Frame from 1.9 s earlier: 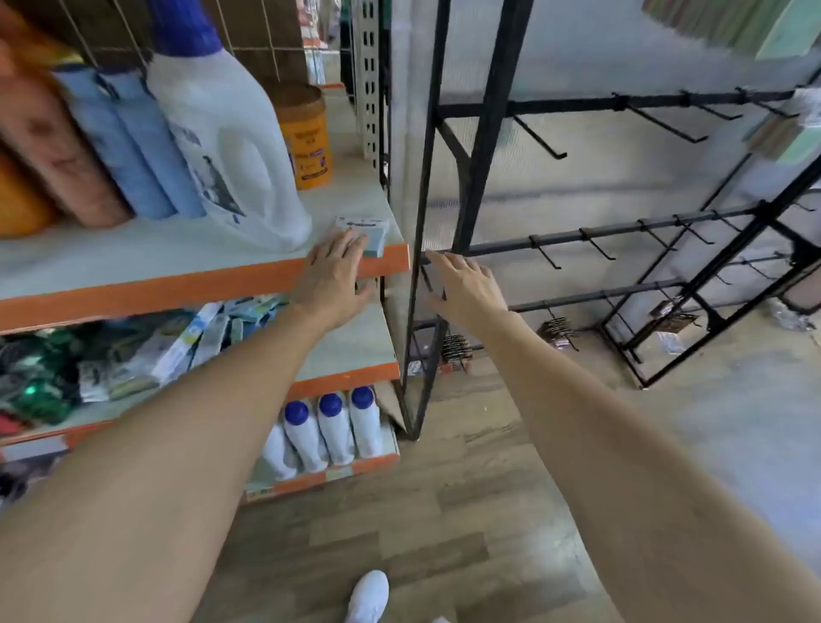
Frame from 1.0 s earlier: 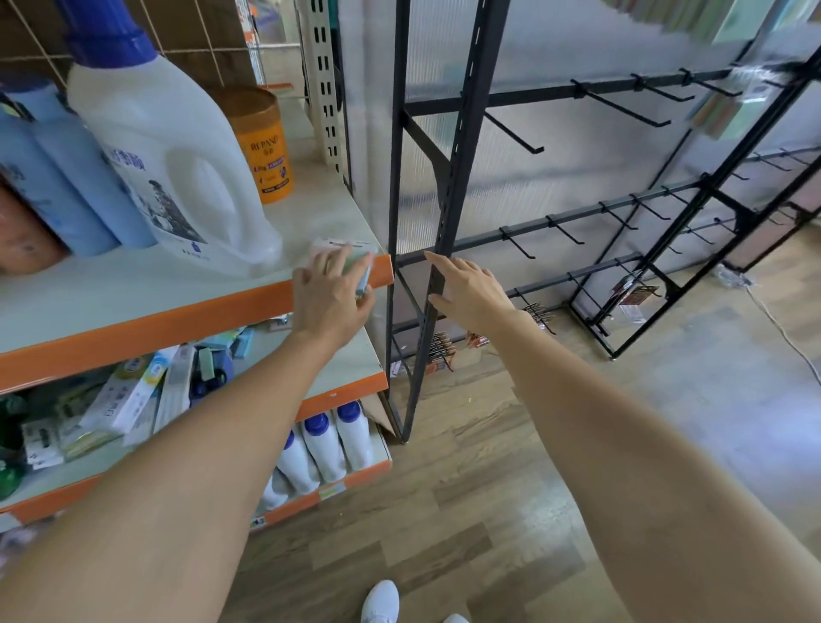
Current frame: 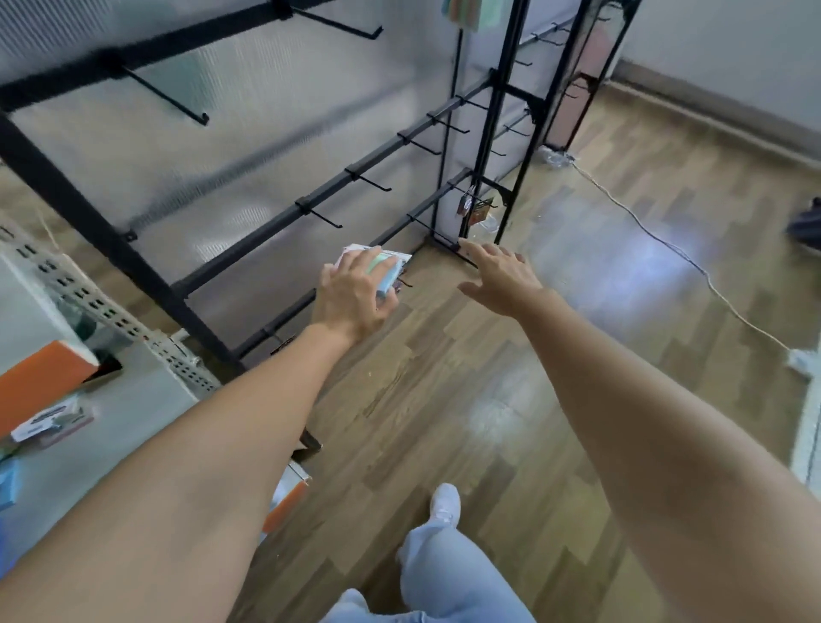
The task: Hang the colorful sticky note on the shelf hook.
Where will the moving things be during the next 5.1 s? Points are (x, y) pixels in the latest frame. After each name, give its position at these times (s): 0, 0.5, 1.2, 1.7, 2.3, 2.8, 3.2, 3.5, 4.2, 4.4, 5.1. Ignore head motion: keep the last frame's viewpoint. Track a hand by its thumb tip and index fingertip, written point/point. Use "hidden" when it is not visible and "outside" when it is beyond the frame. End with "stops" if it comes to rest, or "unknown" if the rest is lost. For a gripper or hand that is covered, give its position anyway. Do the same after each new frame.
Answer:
colorful sticky note pack (pink, yellow, green, blue stripes): (378, 268) (491, 172) (593, 112) (630, 66) (588, 8) outside outside outside outside outside outside
left hand: (391, 288)/(388, 263) (506, 181)/(494, 174) (611, 112)/(602, 109) (650, 60)/(637, 61) (609, 5)/(597, 2) outside outside outside outside outside outside
right hand: (458, 281)/(462, 231) (547, 197)/(553, 163) (634, 124)/(641, 99) (663, 79)/(667, 57) (617, 14)/outside outside outside outside outside outside outside

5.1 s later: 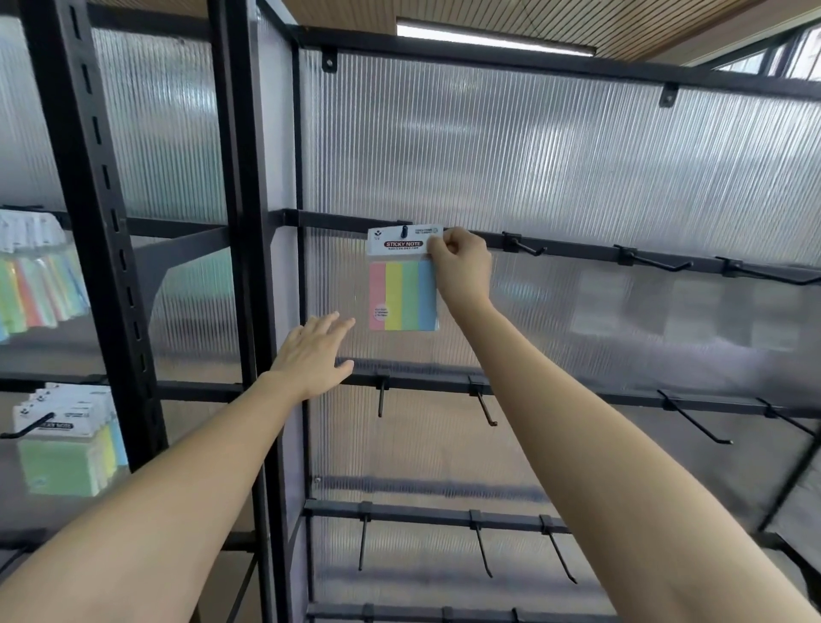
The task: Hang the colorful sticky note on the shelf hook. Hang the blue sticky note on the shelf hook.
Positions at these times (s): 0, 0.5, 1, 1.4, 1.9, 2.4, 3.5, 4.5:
left hand: (353, 356)/(351, 310) (353, 355)/(352, 310) (353, 358)/(350, 326) (357, 422)/(351, 382) (334, 561)/(318, 514) outside outside outside
right hand: (436, 241)/(437, 257) (434, 238)/(433, 248) (441, 254)/(456, 255) (414, 409)/(422, 369) (388, 543)/(378, 490) outside outside outside

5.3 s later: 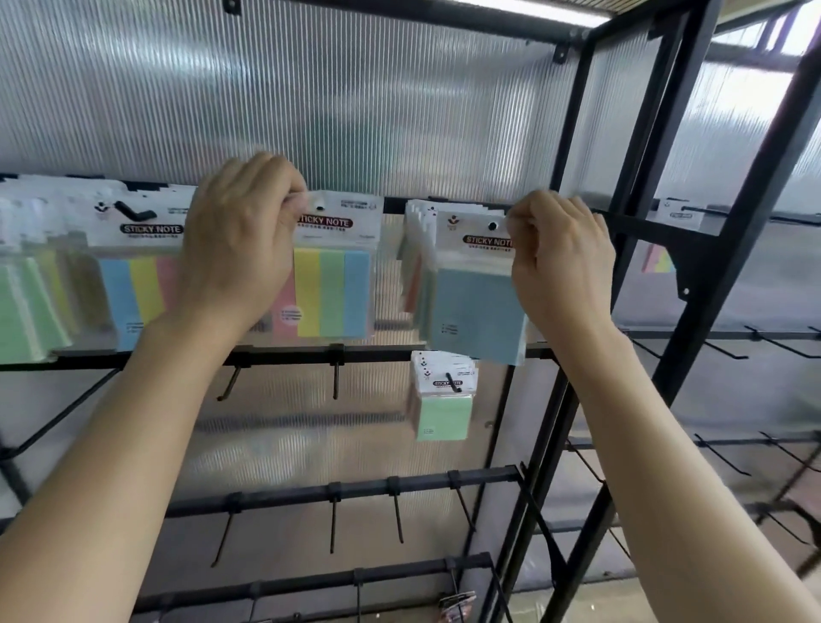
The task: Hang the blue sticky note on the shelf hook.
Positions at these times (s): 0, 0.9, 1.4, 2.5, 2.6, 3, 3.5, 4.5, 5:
colorful sticky note pack (pink, yellow, green, blue stripes): (323, 267) (530, 432) (747, 450) (722, 274) (718, 266) (707, 244) (665, 238) (641, 245) (641, 245)
blue sticky note pack: (477, 288) (640, 454) outside (792, 299) (785, 293) (767, 279) (744, 277) (799, 255) (749, 253)
left hand: (301, 187)/(291, 204) (532, 371)/(516, 381) (767, 396)/(750, 408) (747, 231)/(731, 239) (746, 223)/(729, 231) (734, 203)/(723, 212) (681, 205)/(680, 206) (723, 274)/(704, 250) (719, 277)/(699, 253)
right hand: (528, 215)/(515, 226) (690, 403)/(682, 409) outside outside outside/(820, 259) (802, 243)/(806, 247) (779, 242)/(778, 247) outside (793, 215)/(785, 218)

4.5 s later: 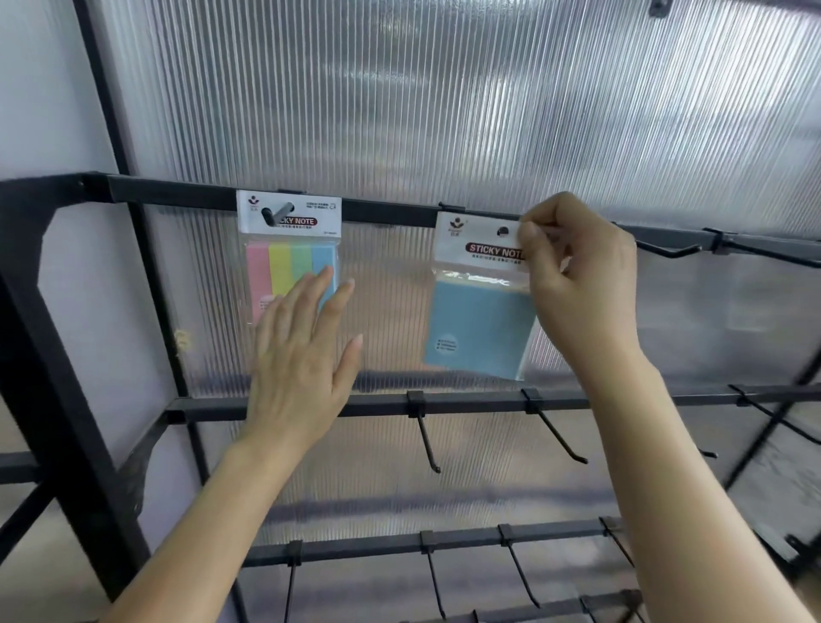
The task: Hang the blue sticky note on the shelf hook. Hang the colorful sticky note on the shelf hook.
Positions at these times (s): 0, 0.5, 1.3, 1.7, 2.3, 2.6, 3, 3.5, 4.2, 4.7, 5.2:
blue sticky note pack: (484, 297) (458, 284) (447, 270) stops
left hand: (354, 331)/(341, 282) (354, 334)/(339, 286) (354, 367)/(341, 322) (295, 503)/(272, 452) outside outside unknown
right hand: (529, 225)/(521, 234) (488, 219)/(483, 225) (448, 338)/(467, 278) (369, 478)/(363, 414) outside outside unknown

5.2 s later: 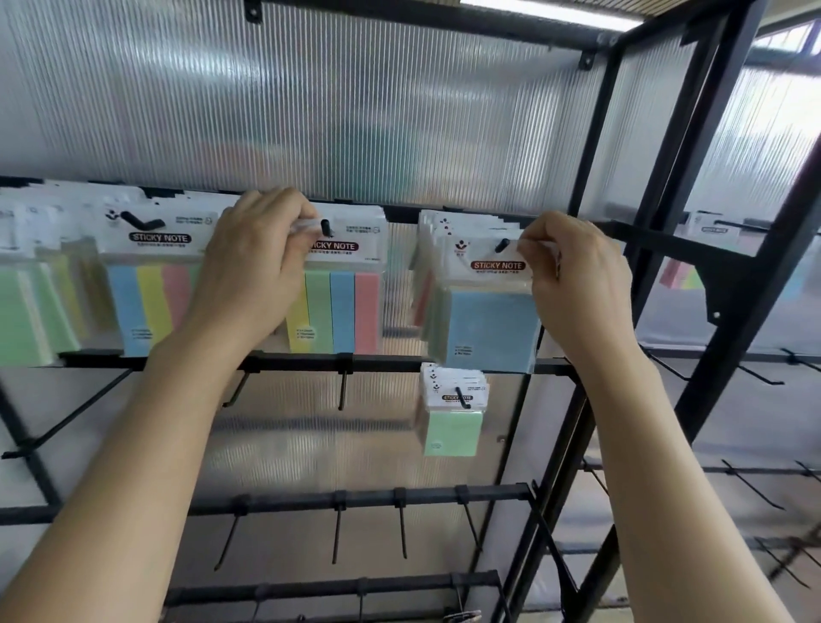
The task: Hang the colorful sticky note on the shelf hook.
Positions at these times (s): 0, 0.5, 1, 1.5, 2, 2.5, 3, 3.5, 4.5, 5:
colorful sticky note pack (yellow, green, blue, pink stripes): (335, 283) (341, 301) (429, 413) (586, 446) (786, 477) (807, 390) (746, 284) (740, 262) (679, 252) (683, 253)
blue sticky note pack: (493, 302) (496, 306) (558, 427) (665, 454) (804, 463) (809, 403) (738, 319) (704, 310) (698, 314) (731, 289)
left hand: (309, 225)/(310, 227) (321, 224)/(315, 235) (423, 351)/(412, 360) (598, 396)/(576, 402) outside/(795, 438) outside/(820, 352) (783, 242)/(767, 246) (775, 216)/(778, 224) (711, 229)/(701, 208) (764, 288)/(737, 262)
right hand: (530, 240)/(524, 246) (554, 246)/(542, 250) (616, 381)/(607, 385) (768, 419)/(766, 427) outside outside outside outside outside outside

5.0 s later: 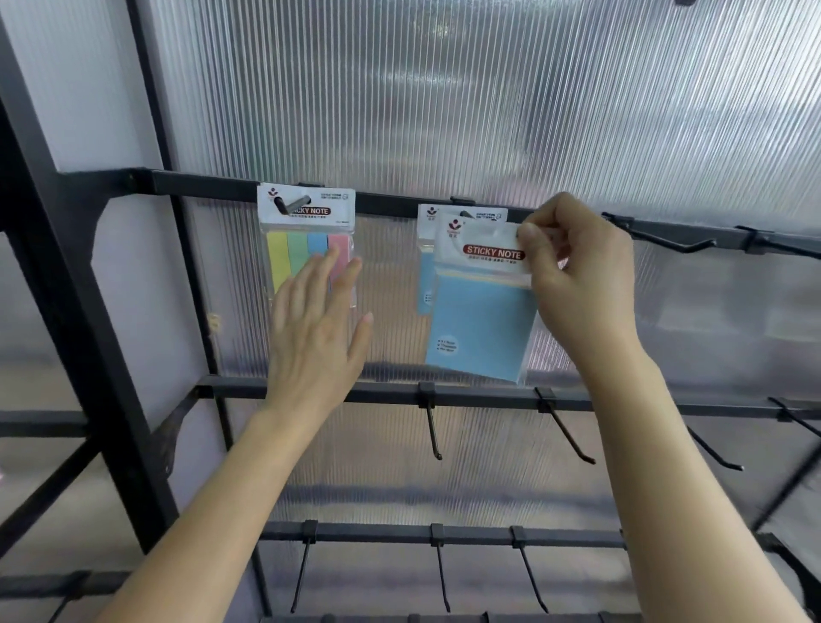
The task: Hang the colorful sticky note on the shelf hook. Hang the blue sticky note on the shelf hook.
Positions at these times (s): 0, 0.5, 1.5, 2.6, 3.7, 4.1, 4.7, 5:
blue sticky note pack: (485, 299) (468, 287) (455, 269) (455, 269) hidden hidden hidden hidden
left hand: (366, 308)/(349, 263) (365, 313)/(349, 270) (347, 342)/(334, 298) outside outside outside outside outside
right hand: (525, 225)/(523, 235) (504, 219)/(502, 231) (451, 302)/(488, 231) outside outside outside outside outside

